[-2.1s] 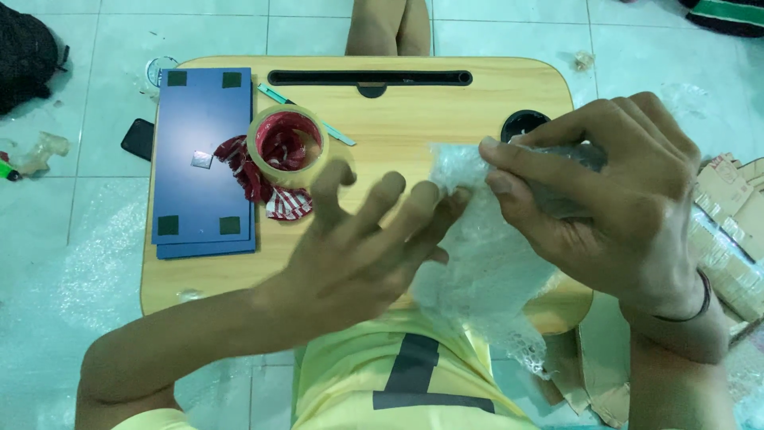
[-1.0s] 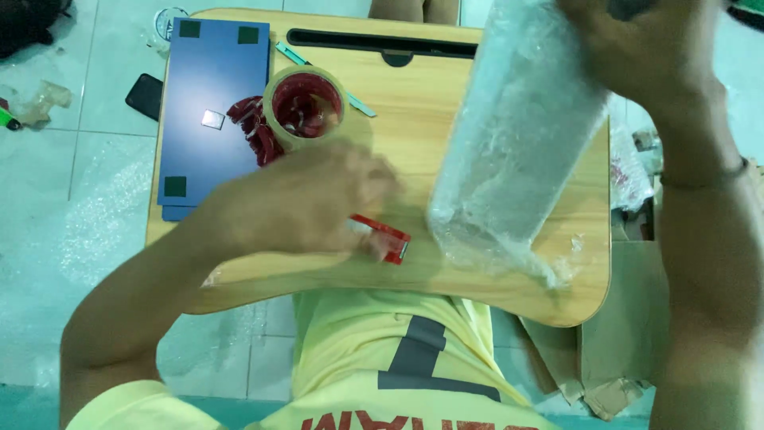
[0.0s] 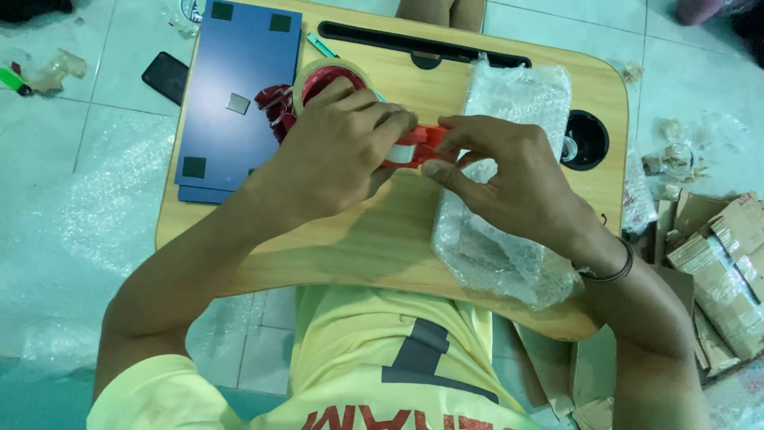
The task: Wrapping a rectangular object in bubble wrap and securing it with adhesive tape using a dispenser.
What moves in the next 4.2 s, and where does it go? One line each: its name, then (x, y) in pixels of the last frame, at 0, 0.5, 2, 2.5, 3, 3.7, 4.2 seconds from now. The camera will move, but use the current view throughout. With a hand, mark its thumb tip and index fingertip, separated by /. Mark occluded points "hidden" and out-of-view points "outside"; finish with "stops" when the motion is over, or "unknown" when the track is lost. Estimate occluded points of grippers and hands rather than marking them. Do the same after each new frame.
red tape dispenser: (415, 146) (407, 138) (404, 141) (410, 145) (413, 150) (374, 173) (391, 206)
left hand: (392, 159)/(405, 117) (382, 157)/(401, 109) (390, 166)/(397, 111) (390, 173)/(404, 114) (389, 180)/(407, 119) (364, 198)/(370, 145) (372, 234)/(379, 182)
right hand: (432, 171)/(442, 152) (463, 153)/(480, 155) (461, 160)/(484, 162) (464, 163)/(474, 161) (465, 165)/(476, 162) (508, 145)/(489, 140) (486, 164)/(475, 147)

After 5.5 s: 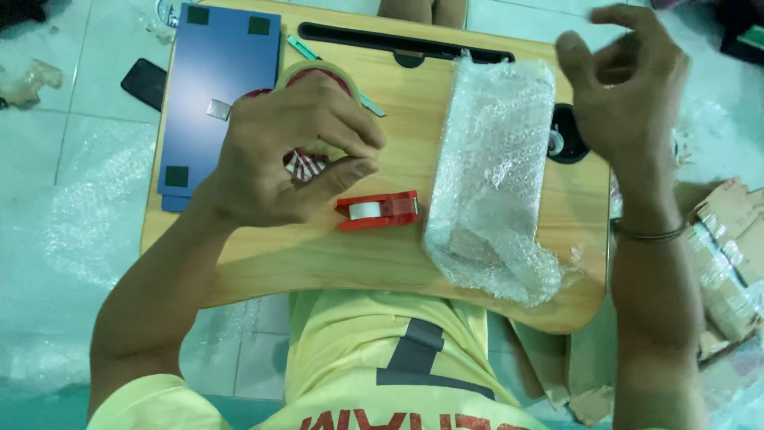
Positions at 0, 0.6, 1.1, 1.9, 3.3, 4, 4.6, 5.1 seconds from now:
bubble-wrapped rectangular package: (492, 170) (504, 183) (570, 220) (645, 279) (644, 256) (643, 247) (641, 225) (617, 210)
small piece of clear tape: (375, 155) (393, 123) (521, 23) hidden hidden hidden hidden hidden
left hand: (378, 165)/(365, 161) (381, 150)/(371, 143) (508, 49)/(506, 36) (596, 150)/(618, 141) (600, 207)/(583, 214) (521, 212)/(491, 184) (404, 199)/(401, 177) (367, 211)/(366, 168)
right hand: (558, 46)/(579, 28) (546, 69)/(549, 86) (596, 108)/(599, 85) (632, 177)/(619, 149) (640, 216)/(655, 183) (592, 157)/(670, 130) (620, 133)/(686, 87) (625, 127)/(673, 64)

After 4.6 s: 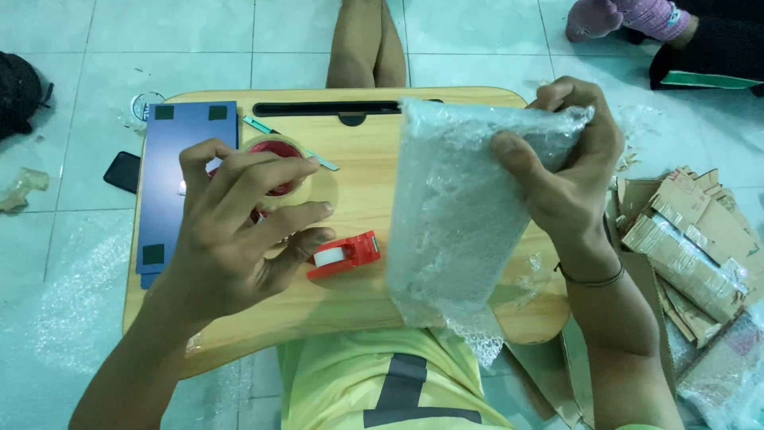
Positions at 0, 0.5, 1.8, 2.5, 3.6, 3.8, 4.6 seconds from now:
bubble-wrapped rectangular package: (463, 213) (469, 205) (479, 245) (533, 139) (376, 186) (328, 231) (502, 215)
left hand: (336, 232)/(329, 213) (311, 249)/(303, 212) (295, 255)/(304, 221) (293, 230)/(286, 194) (248, 175)/(251, 161) (257, 182)/(265, 162) (377, 222)/(379, 143)
right hand: (504, 148)/(542, 105) (513, 142)/(534, 89) (533, 187)/(523, 157) (631, 173)/(621, 148) (509, 271)/(494, 206) (522, 306)/(461, 230) (526, 151)/(525, 118)

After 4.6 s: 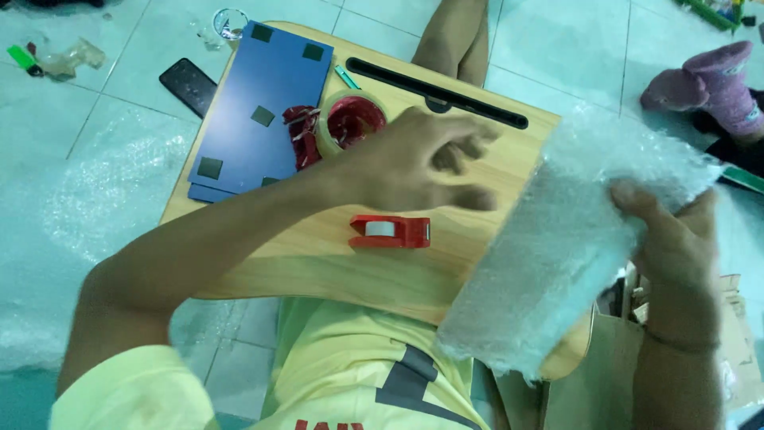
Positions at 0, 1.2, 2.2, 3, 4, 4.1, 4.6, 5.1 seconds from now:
bubble-wrapped rectangular package: (567, 245) (517, 257) stops
red tape dispenser: (389, 232) (426, 177) (420, 167) (420, 173) (425, 182) (425, 183) (427, 186) (429, 188)
left hand: (486, 211)/(492, 135) (400, 181)/(412, 155) (395, 171)/(408, 141) (394, 183)/(407, 145) (398, 195)/(415, 154) (400, 196)/(416, 154) (402, 200)/(417, 159) (403, 207)/(419, 163)
right hand: (622, 194)/(631, 163) (433, 193)/(445, 157) (464, 183)/(475, 191) (473, 190)/(480, 199) (465, 198)/(475, 203) (466, 199)/(474, 203) (468, 201)/(474, 200) (473, 205)/(480, 203)

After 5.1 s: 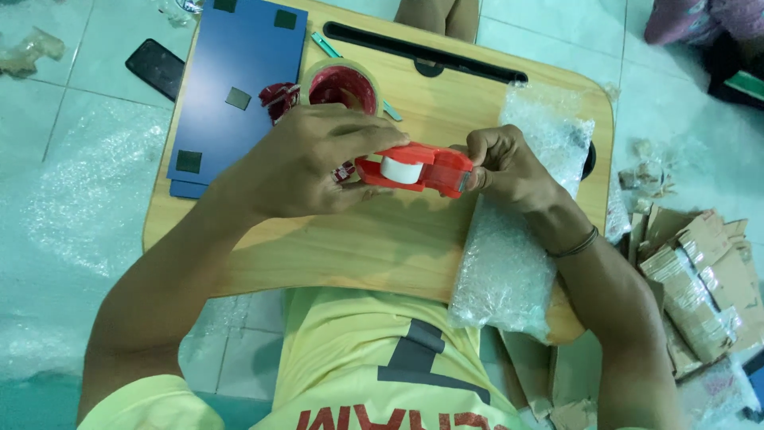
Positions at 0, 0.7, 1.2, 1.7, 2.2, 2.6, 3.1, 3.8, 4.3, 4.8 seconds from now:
bubble-wrapped rectangular package: (516, 227) (516, 227) (516, 227) (516, 227) (516, 227) (516, 227) (516, 227) (522, 219) (538, 222) (608, 263)
red tape dispenser: (414, 168) (382, 205) (406, 241) stops
small piece of clear tape: hidden (491, 169) (467, 188) (431, 231) (413, 201) (398, 192) (398, 179) (383, 161) (377, 162) (526, 64)
left hand: (388, 191)/(400, 141) (351, 222)/(377, 175) (397, 245)/(415, 188) (409, 225)/(432, 227) (405, 201)/(409, 212) (400, 215)/(397, 217) (385, 192)/(371, 193) (367, 175)/(353, 174) (362, 178)/(348, 173) (525, 70)/(509, 73)
right hand: (466, 180)/(473, 175) (497, 197)/(493, 173) (524, 186)/(473, 191) (463, 223)/(428, 235) (475, 160)/(419, 194) (532, 99)/(480, 89) (571, 113)/(611, 93) (531, 134)/(552, 134) (547, 128)/(562, 117) (575, 156)/(607, 99)

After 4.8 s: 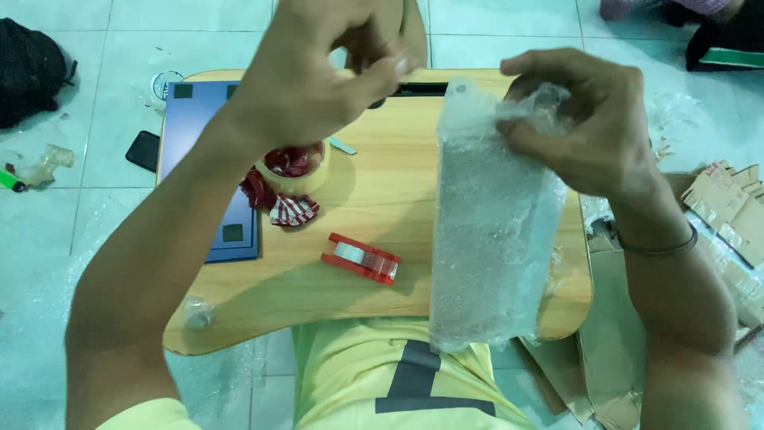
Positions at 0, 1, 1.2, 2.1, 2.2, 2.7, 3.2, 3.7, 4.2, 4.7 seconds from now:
bubble-wrapped rectangular package: (495, 221) (527, 243) (523, 243) (522, 258) (520, 259) (508, 272) (503, 272) (496, 266) (494, 258) (479, 248)
small piece of clear tape: (403, 64) (464, 136) (464, 155) hidden hidden hidden hidden hidden hidden hidden
left hand: (408, 69)/(389, 77) (447, 133)/(434, 131) (448, 167)/(450, 159) (462, 231)/(454, 230) (460, 228)/(454, 232) (453, 226)/(447, 228) (437, 254)/(430, 244) (450, 217)/(456, 182) (456, 208)/(460, 170) (451, 177)/(483, 156)
right hand: (504, 128)/(510, 69) (480, 169)/(484, 149) (481, 169)/(485, 145) (513, 208)/(505, 201) (513, 209)/(504, 201) (487, 225)/(491, 216) (482, 217)/(497, 195) (500, 215)/(505, 154) (519, 199)/(531, 172) (512, 181)/(511, 173)

